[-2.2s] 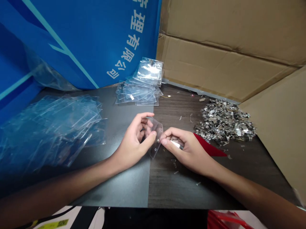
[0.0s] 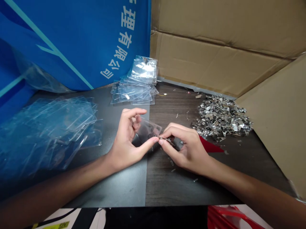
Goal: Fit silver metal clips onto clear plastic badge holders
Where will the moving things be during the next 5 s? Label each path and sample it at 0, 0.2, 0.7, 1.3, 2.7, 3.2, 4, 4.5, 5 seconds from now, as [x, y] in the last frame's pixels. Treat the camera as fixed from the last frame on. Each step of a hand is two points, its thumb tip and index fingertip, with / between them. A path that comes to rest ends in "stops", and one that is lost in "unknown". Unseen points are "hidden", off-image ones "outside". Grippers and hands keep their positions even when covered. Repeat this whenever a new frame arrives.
clear plastic badge holder: [148, 133] [148, 131] [130, 56] [148, 67] [143, 69] stops
silver metal clip: [165, 140] [165, 139] [137, 65] hidden hidden hidden hidden hidden hidden
clear plastic badge holder: hidden hidden hidden hidden hidden [79, 104] [146, 144] [148, 150] [146, 145]
silver metal clip: hidden hidden hidden hidden hidden [206, 105] [196, 107] [164, 148] [162, 143]
left hand: [159, 137]/[146, 113] [157, 134]/[144, 107] [140, 54]/[131, 57] [151, 80]/[148, 65] [83, 125]/[90, 115] [71, 97]/[80, 98] [153, 135]/[152, 126] [149, 150]/[158, 124] [147, 135]/[144, 113]
right hand: [161, 140]/[161, 146] [162, 139]/[161, 145] [164, 127]/[161, 120] [172, 120]/[166, 119] [202, 107]/[203, 111] [208, 106]/[207, 108] [195, 107]/[187, 101] [150, 151]/[157, 161] [154, 150]/[145, 140]

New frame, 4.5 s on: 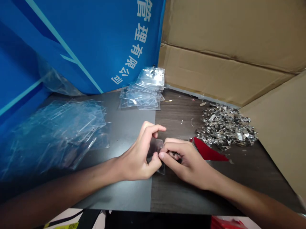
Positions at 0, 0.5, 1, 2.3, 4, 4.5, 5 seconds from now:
clear plastic badge holder: [157, 155] [154, 149] [153, 150] [156, 144] [161, 135] stops
silver metal clip: [171, 154] [170, 148] [169, 143] [165, 152] [167, 145] [166, 145] [165, 146]
left hand: [157, 155]/[168, 130] [155, 140]/[153, 119] [155, 138]/[159, 118] [161, 147]/[159, 123] unknown
right hand: [158, 156]/[165, 166] [162, 155]/[155, 145] [168, 141]/[160, 149] [155, 168]/[167, 167] [164, 146]/[161, 153] [163, 148]/[160, 155] [162, 146]/[157, 153]

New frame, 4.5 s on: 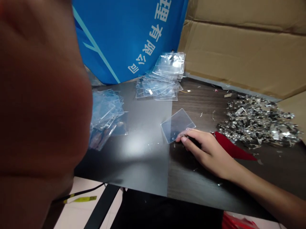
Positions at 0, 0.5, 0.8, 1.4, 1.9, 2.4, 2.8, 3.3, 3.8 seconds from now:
clear plastic badge holder: [178, 125] [179, 126] [179, 121] [173, 41] [173, 33] [173, 62] stops
right hand: [181, 139]/[177, 145] [180, 137]/[174, 144] [186, 133]/[178, 135] [189, 127]/[183, 122] [188, 129]/[180, 126] [187, 130]/[180, 129] [214, 114]/[212, 109] [226, 113]/[226, 110] [234, 109]/[226, 107]

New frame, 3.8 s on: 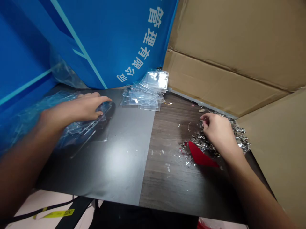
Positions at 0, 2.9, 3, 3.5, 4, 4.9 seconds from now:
clear plastic badge holder: hidden [153, 148] [155, 157] [151, 157] [150, 153] [145, 143]
silver metal clip: hidden hidden hidden [169, 144] [169, 149] [162, 144]
left hand: [110, 112]/[112, 101] [145, 145]/[129, 147] [144, 150]/[132, 156] [147, 148]/[159, 152] [146, 147]/[156, 148] [152, 152]/[147, 140]
right hand: [206, 123]/[200, 120] [163, 146]/[160, 141] [165, 145]/[160, 147] [172, 141]/[164, 144] [168, 148]/[168, 151] [159, 147]/[152, 147]

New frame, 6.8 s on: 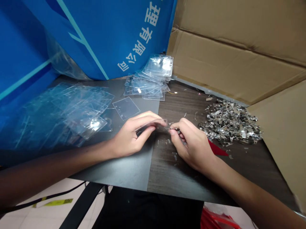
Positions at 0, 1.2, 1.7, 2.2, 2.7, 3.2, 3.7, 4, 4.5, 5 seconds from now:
clear plastic badge holder: [154, 127] [155, 129] [153, 90] [158, 76] [162, 66] stops
clear plastic badge holder: [126, 108] [126, 108] [126, 108] [126, 108] [126, 108] [127, 108] [133, 104] [139, 106] [151, 125] [153, 132]
left hand: [155, 127]/[167, 128] [158, 133]/[171, 133] [154, 88]/[159, 90] unknown
right hand: [172, 129]/[169, 134] [174, 133]/[172, 137] [173, 121]/[174, 114] [174, 123]/[172, 117] [190, 111]/[186, 111] [207, 112]/[209, 110] [208, 112]/[204, 109] [207, 111]/[202, 108] [204, 108]/[203, 108] [205, 107]/[203, 104]

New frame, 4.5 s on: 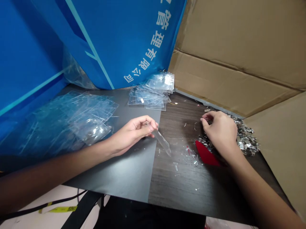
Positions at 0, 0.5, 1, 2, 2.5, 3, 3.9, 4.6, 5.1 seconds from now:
clear plastic badge holder: [160, 138] [162, 143] [154, 146] [157, 161] [156, 145] [157, 141] [158, 142] [158, 140] [160, 140]
silver metal clip: hidden hidden [202, 121] [169, 155] [169, 150] [165, 145] stops
left hand: [159, 129]/[155, 130] [151, 128]/[153, 134] [151, 140]/[149, 135] [154, 153]/[170, 148] [154, 142]/[160, 125] [158, 139]/[156, 125] [161, 141]/[158, 126] [163, 146]/[157, 124] [164, 144]/[154, 123]
right hand: [204, 119]/[203, 119] [204, 119]/[202, 115] [205, 122]/[202, 119] [159, 154]/[164, 163] [163, 152]/[163, 154] [166, 142]/[163, 149] [163, 145]/[166, 158] [164, 149]/[162, 155] [164, 151]/[162, 156]

